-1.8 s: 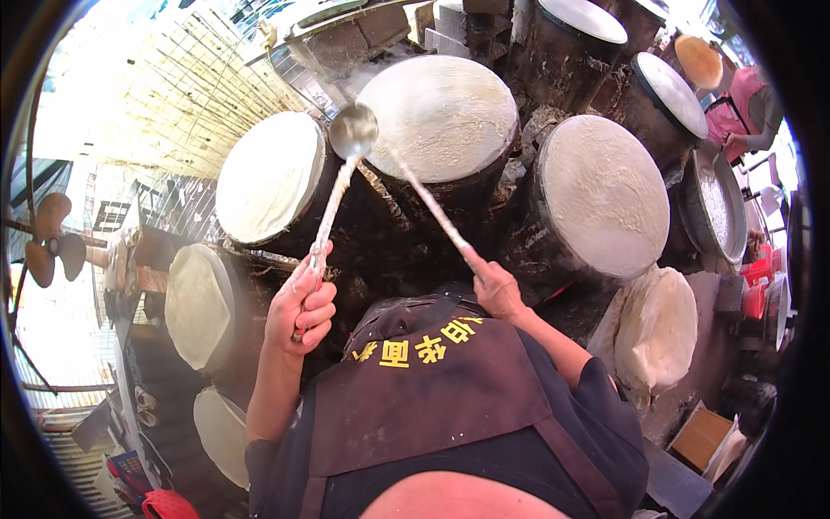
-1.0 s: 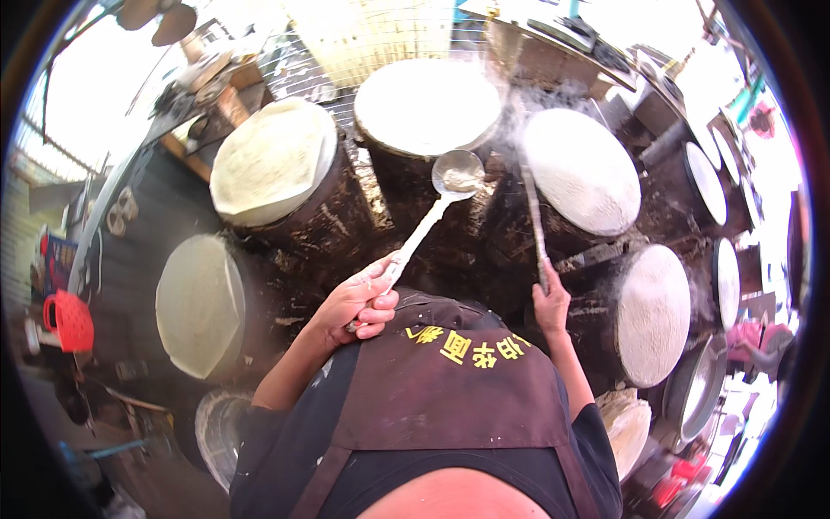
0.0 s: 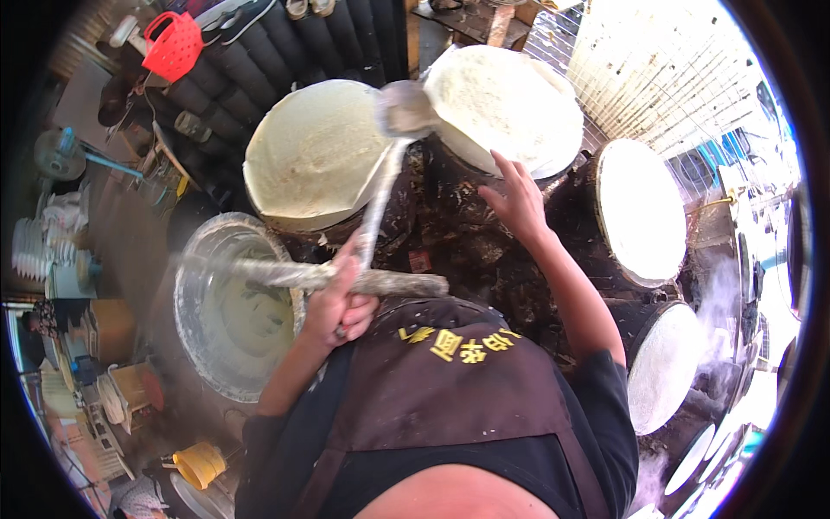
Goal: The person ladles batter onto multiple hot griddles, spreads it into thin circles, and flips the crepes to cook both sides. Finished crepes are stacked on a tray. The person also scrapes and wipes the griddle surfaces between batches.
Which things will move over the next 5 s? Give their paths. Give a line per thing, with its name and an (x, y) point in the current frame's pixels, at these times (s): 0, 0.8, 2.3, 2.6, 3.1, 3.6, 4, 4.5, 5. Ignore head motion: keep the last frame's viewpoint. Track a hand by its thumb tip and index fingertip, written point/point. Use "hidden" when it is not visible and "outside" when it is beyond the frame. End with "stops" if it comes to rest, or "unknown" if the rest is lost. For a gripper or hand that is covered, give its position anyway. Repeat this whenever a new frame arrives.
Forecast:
long-handled metal ladle: (379, 201) (228, 250) (207, 298) (211, 281) (301, 246) (427, 324) (498, 439) (498, 481) (423, 402)
batter-coated wooden stick: (318, 276) (246, 341) (240, 390) (230, 371) (243, 313) (309, 329) (345, 424) (370, 477) (325, 381)
large round crepe: (503, 110) (468, 47) hidden hidden hidden hidden hidden hidden hidden
large round crepe with browned underside: (318, 153) (318, 153) (303, 93) (389, 58) (498, 267) (468, 438) outside outside outside
left hand: (351, 260)/(366, 235) (230, 328)/(244, 305) (224, 378)/(242, 378) (217, 355)/(241, 354) (257, 303)/(276, 284) (328, 323)/(358, 327) (368, 429)/(404, 425) (394, 468)/(358, 486) (352, 404)/(379, 384)
right hand: (482, 191)/(492, 152) (421, 1)/outside (312, 66)/(315, 63) outside (511, 342)/(515, 336) (492, 458)/(494, 460) outside outside outside

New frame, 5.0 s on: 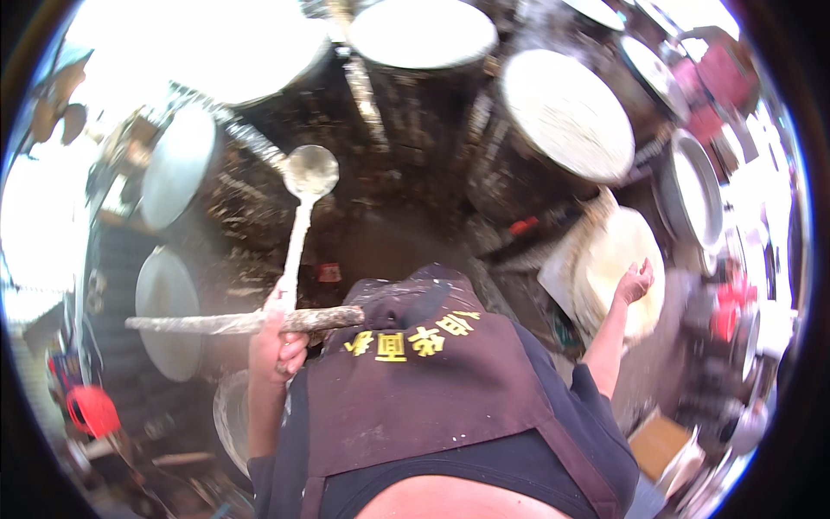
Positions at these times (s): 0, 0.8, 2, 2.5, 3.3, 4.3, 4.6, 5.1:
long-handled metal ladle: (297, 247) (205, 240) (203, 205) (207, 222) (289, 224) (285, 214) (227, 375) hidden
batter-coated wooden stick: (249, 322) (204, 321) (206, 270) (210, 304) (244, 327) (287, 337) (269, 439) hidden
large round pale crepe: (246, 52) (246, 52) (262, 42) (295, 90) (529, 229) (627, 264) stops
left hand: (271, 306)/(280, 285) (204, 301)/(210, 285) (202, 257)/(210, 241) (207, 289)/(214, 269) (242, 305)/(262, 283) (267, 309)/(309, 319) (241, 397)/(263, 404) (276, 356)/(279, 361)
right hand: (635, 264)/(644, 259) (316, 107)/(304, 95) (290, 44)/(295, 46) (326, 127)/(329, 128) (580, 240)/(577, 243) (656, 324)/(660, 326) (573, 193)/(576, 181) (380, 163)/(373, 157)

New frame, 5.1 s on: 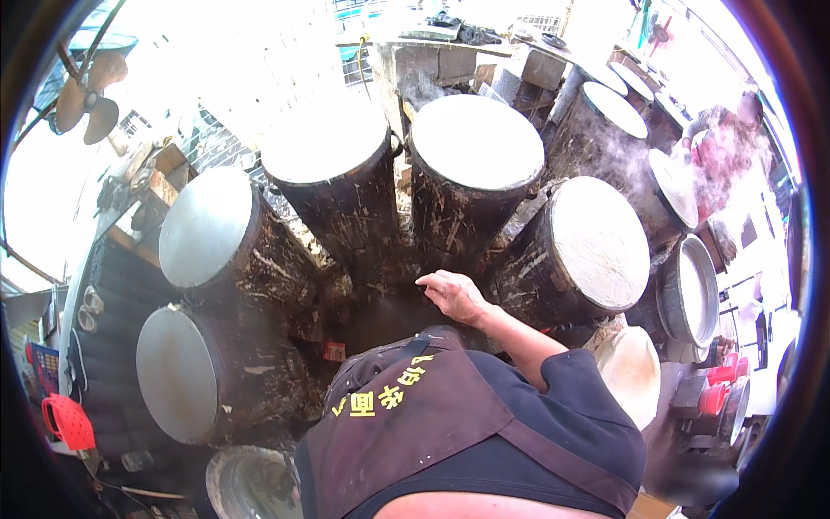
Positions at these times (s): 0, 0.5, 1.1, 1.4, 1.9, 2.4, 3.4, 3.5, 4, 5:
batter-coated wooden stick: hidden hidden (267, 368) (236, 329) (197, 340) (172, 285) (221, 190) (221, 193) (224, 211) (211, 222)
steel wool scrubber: (482, 36) (482, 36) (486, 42) (472, 26) (353, 122) (356, 129) (353, 143) (346, 152) (312, 150) (259, 166)
left hand: (282, 442)/(285, 447) (260, 377)/(251, 382) (267, 346)/(246, 351) (241, 302)/(234, 306) (194, 315)/(195, 310) (175, 267)/(185, 259) (258, 173)/(267, 175) (258, 175)/(266, 177) (264, 182)/(274, 184) (263, 185)/(276, 188)
right hand: (428, 292)/(421, 283) (447, 97)/(446, 87) (478, 51)/(482, 51) (471, 33)/(472, 34) (362, 121)/(369, 115) (353, 127)/(361, 126) (361, 150)/(369, 144) (355, 168)/(361, 159) (324, 172)/(328, 161) (265, 185)/(266, 183)

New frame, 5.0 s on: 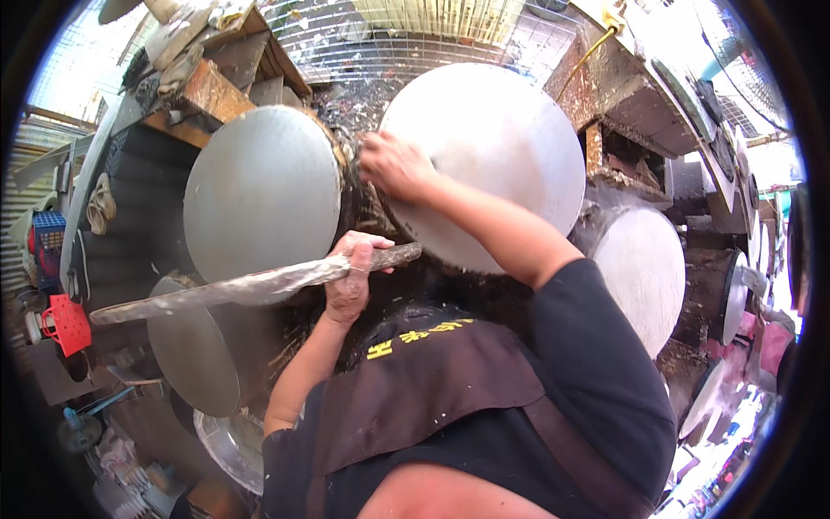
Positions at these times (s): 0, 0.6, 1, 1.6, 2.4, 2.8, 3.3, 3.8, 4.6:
batter-coated wooden stick: (259, 287) (225, 373) (226, 457) (178, 425) (184, 387) (182, 419) (212, 478) (257, 518) outside
steel wool scrubber: (370, 166) (403, 184) (331, 158) (306, 157) (220, 291) (233, 295) (237, 253) (195, 296) (188, 295)
left hand: (364, 243)/(383, 247) (266, 347)/(296, 337) (226, 435)/(246, 414) (187, 402)/(215, 385) (212, 340)/(236, 332) (195, 390)/(221, 373) (210, 457)/(224, 441) (248, 498)/(252, 483) (256, 507)/(258, 493)
right hand: (367, 176)/(370, 169) (404, 191)/(415, 178) (338, 164)/(347, 156) (296, 153)/(312, 140) (226, 301)/(226, 296) (244, 292)/(240, 286) (238, 254)/(244, 246) (195, 295)/(194, 288) (177, 293)/(179, 283)

